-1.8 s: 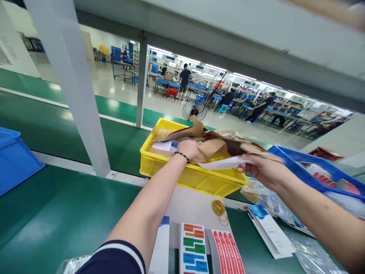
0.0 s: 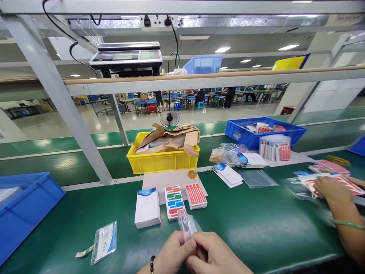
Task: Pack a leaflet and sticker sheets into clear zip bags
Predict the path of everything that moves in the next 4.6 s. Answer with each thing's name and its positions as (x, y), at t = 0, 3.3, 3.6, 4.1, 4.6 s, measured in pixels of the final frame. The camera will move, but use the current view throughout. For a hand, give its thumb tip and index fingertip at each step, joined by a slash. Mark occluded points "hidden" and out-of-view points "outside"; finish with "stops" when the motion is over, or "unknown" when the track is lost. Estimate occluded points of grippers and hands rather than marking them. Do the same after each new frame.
plastic pack of clear zip bags: (189, 228) (209, 248) (212, 255) (205, 236) (196, 236)
left hand: (197, 241)/(203, 263) (214, 248)/(209, 262) (211, 251)/outside (174, 226)/(180, 249) (162, 243)/(177, 224)
right hand: (194, 257)/(198, 265) (214, 258)/outside (213, 246)/(216, 272) (221, 221)/(224, 241) (223, 216)/(219, 212)

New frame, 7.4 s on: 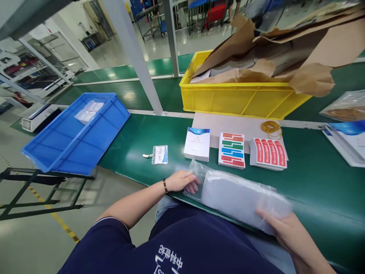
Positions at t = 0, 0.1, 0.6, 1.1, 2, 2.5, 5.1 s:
ID badge with clip: (160, 155) (160, 155) (159, 156) (101, 161) (131, 153) (130, 148) hidden
plastic pack of clear zip bags: (237, 196) (242, 197) (226, 197) (158, 156) (155, 150) (153, 148) (150, 150)
left hand: (198, 176)/(200, 185) (195, 176)/(199, 186) (149, 157)/(148, 153) (100, 158)/(99, 159) (122, 150)/(120, 152) (118, 148)/(118, 150) unknown
right hand: (256, 207)/(254, 200) (259, 212)/(257, 206) (249, 215)/(243, 204) (168, 157)/(168, 154) (167, 148)/(168, 146) (169, 150)/(172, 142) (271, 141)/(267, 132)

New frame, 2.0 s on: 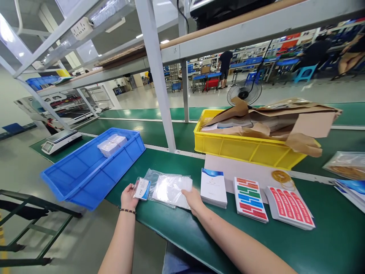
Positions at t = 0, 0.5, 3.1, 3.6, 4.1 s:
right hand: (181, 188)/(181, 186) (183, 191)/(186, 182) (286, 195)/(280, 186) (305, 218)/(317, 208) (320, 220)/(320, 214)

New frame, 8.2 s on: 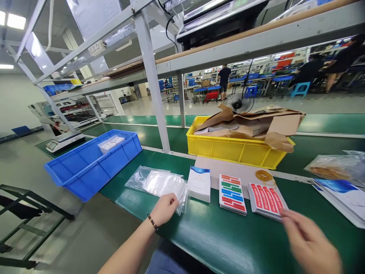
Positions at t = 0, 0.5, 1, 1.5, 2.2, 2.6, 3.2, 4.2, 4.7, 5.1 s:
clear zip bag: (181, 198) (203, 230) (205, 231) (208, 232) (226, 254) (225, 253) (237, 226) stops
clear zip bag: (180, 196) (191, 217) stops
white and blue leaflet: (199, 182) (199, 182) (199, 182) (199, 182) (199, 182) (198, 180) (223, 190) (236, 235) (233, 230) (231, 225)
multicoloured sticker sheet: (232, 193) (232, 193) (232, 193) (232, 193) (232, 193) (232, 193) (232, 193) (229, 190) (251, 197) (232, 219)
left hand: (176, 200)/(175, 206) (211, 236)/(207, 241) (217, 229)/(216, 237) (216, 228)/(211, 236) (231, 241)/(229, 242) (239, 255)/(237, 259) (206, 187)/(233, 204) (231, 218)/(235, 225) (223, 202)/(233, 212) (223, 200)/(233, 207)

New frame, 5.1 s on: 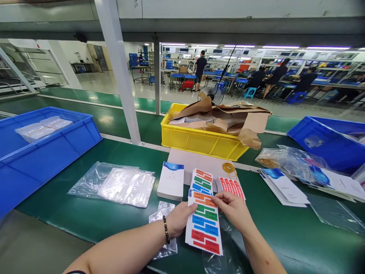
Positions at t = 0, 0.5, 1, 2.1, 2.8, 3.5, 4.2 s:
clear zip bag: (224, 255) (224, 255) (224, 255) (224, 255) (211, 246) (199, 248) (200, 232)
white and blue leaflet: (202, 225) (201, 224) (199, 224) (200, 213) (215, 190) (212, 205) (203, 242)
multicoloured sticker sheet: (205, 221) (204, 224) (202, 223) (202, 214) (214, 191) (211, 207) (204, 244)
red sticker sheet: (232, 189) (229, 189) (230, 189) (200, 208) (213, 189) (211, 202) (203, 239)
left hand: (197, 202)/(206, 206) (199, 205)/(206, 208) (198, 205)/(207, 209) (193, 198)/(201, 204) (201, 221)/(206, 225) (200, 215)/(200, 217) (201, 211)/(198, 206)
right hand: (214, 196)/(215, 202) (223, 188)/(232, 188) (228, 189)/(234, 192) (207, 204)/(214, 213) (230, 189)/(230, 186) (223, 196)/(221, 185) (211, 212)/(205, 206)

